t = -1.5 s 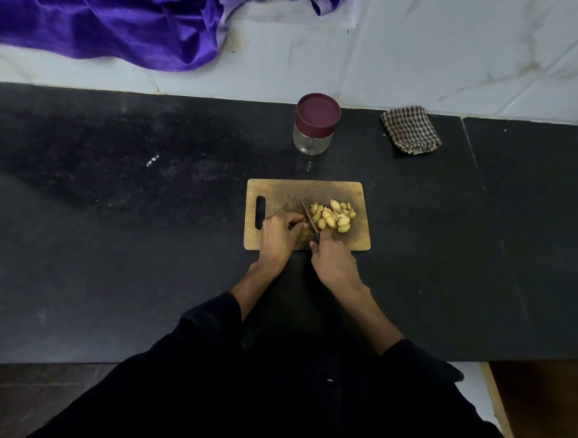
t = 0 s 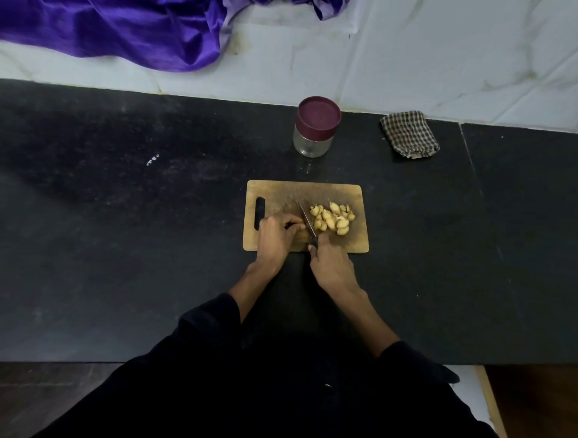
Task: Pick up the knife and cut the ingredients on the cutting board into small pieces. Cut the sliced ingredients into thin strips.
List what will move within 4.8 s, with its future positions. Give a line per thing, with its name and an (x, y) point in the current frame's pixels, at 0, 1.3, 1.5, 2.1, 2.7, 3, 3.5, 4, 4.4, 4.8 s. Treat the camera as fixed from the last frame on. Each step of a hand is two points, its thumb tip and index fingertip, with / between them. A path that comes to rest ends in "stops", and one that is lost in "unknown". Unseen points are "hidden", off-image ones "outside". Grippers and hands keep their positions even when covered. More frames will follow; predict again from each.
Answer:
small black-handled knife: (312, 229) (311, 231) (310, 232) (311, 236) (329, 239) (343, 232) (369, 232) (351, 227) (318, 220) (311, 212)
pile of ginger slices: (332, 218) (332, 218) (332, 218) (332, 218) (332, 218) (332, 218) (332, 218) (331, 218) (299, 211) (288, 207)
left hand: (302, 226)/(302, 221) (299, 225)/(300, 220) (299, 226)/(299, 221) (295, 221)/(297, 218) (290, 216)/(291, 208) (301, 208)/(302, 215) (321, 255)/(333, 233) (319, 253)/(322, 232) (298, 245)/(299, 223) (288, 241)/(288, 220)
right hand: (310, 244)/(316, 244) (308, 244)/(313, 244) (309, 246)/(313, 246) (312, 248)/(317, 248) (325, 245)/(327, 254) (342, 245)/(341, 244) (372, 243)/(372, 236) (348, 240)/(353, 230) (315, 229)/(320, 221) (310, 223)/(313, 213)

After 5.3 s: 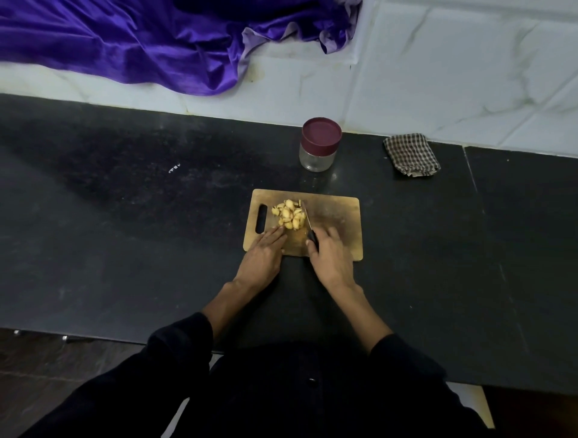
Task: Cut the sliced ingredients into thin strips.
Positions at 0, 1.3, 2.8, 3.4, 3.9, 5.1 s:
small black-handled knife: (310, 228) (338, 233) (352, 242) (340, 243) (338, 240) (336, 238)
left hand: (280, 248)/(285, 229) (296, 228)/(296, 216) (327, 228)/(331, 215) (324, 232)/(326, 220) stops
right hand: (308, 239)/(311, 227) (336, 245)/(339, 233) (353, 250)/(353, 246) (340, 253)/(340, 248) (335, 251)/(336, 247) (332, 249)/(335, 254)

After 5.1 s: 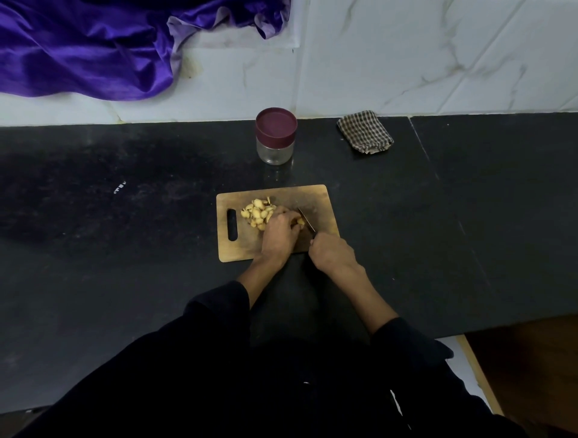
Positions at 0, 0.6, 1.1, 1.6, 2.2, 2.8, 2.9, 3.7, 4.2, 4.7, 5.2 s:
small black-handled knife: (312, 229) (315, 231) (309, 230) (310, 234) (311, 233) (308, 231) (308, 231) (307, 231) (320, 232) (326, 230) (338, 237)
right hand: (311, 241)/(314, 245) (313, 245)/(316, 248) (308, 243)/(310, 247) (310, 248)/(313, 250) (310, 244)/(312, 246) (307, 242)/(310, 247) (308, 243)/(311, 247) (311, 250)/(313, 250) (320, 241)/(324, 244) (325, 241)/(327, 243) (337, 241)/(337, 255)

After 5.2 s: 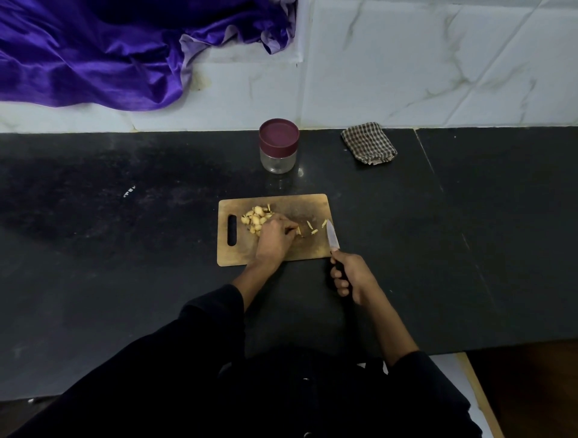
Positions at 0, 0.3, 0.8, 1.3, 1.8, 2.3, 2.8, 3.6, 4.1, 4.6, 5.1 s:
small black-handled knife: (334, 246) (333, 242) (308, 240) (306, 242) (314, 245) (305, 240) (304, 239) (313, 242) stops
right hand: (333, 250)/(333, 264) (330, 249)/(328, 261) (305, 249)/(309, 258) (305, 253)/(311, 255) (312, 255)/(317, 258) (302, 252)/(307, 258) (303, 250)/(306, 256) (312, 253)/(316, 256) (301, 251)/(305, 259) (304, 256)/(309, 257) (306, 252)/(310, 258)

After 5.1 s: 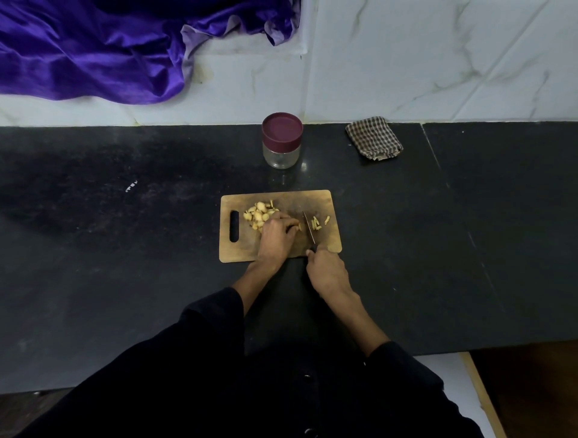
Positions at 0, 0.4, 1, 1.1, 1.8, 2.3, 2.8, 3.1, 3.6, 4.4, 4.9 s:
small black-handled knife: (312, 238) (307, 237) (306, 238) (305, 236) (304, 240) (310, 241) (318, 240) (317, 244) (326, 242) (311, 230) (313, 231)
left hand: (292, 227)/(296, 221) (287, 235)/(295, 221) (291, 238)/(296, 230) (292, 239)/(296, 231) (291, 238)/(297, 230) (284, 239)/(294, 224) (282, 242)/(294, 227) (281, 244)/(294, 228) (297, 249)/(310, 221) (274, 227)/(268, 215) (277, 221)/(278, 214)
right hand: (308, 249)/(313, 255) (306, 249)/(310, 255) (306, 251)/(310, 254) (306, 252)/(308, 253) (309, 258)/(309, 257) (307, 251)/(310, 258) (314, 251)/(319, 254) (316, 254)/(322, 254) (329, 253)/(336, 250) (315, 241)/(311, 243) (315, 241)/(312, 245)

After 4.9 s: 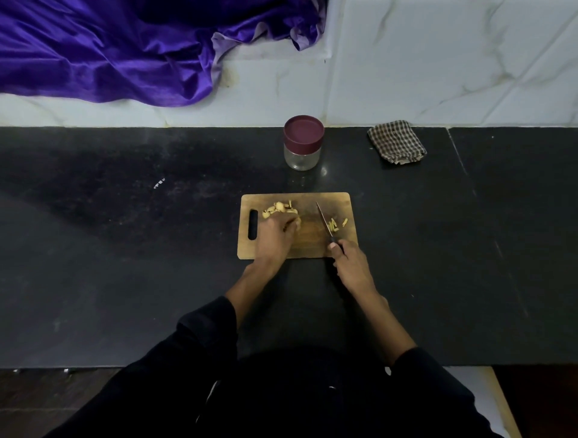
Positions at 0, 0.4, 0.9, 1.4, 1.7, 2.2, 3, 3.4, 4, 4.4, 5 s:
small black-handled knife: (330, 233) (331, 234) (331, 243) (327, 239) (323, 238) (322, 239) (332, 243) (318, 241) (319, 243) (323, 246) (319, 242)
ginger slice: (297, 221) (313, 228) stops
left hand: (294, 221)/(296, 214) (308, 223)/(311, 217) (307, 232)/(307, 220) stops
right hand: (331, 242)/(328, 246) (332, 242)/(329, 248) (328, 253)/(330, 257) (326, 250)/(329, 255) (321, 250)/(325, 256) (319, 249)/(324, 254) (329, 256)/(335, 256) (318, 254)/(322, 258) (319, 259)/(324, 261) (321, 259)/(326, 262) (315, 254)/(320, 261)

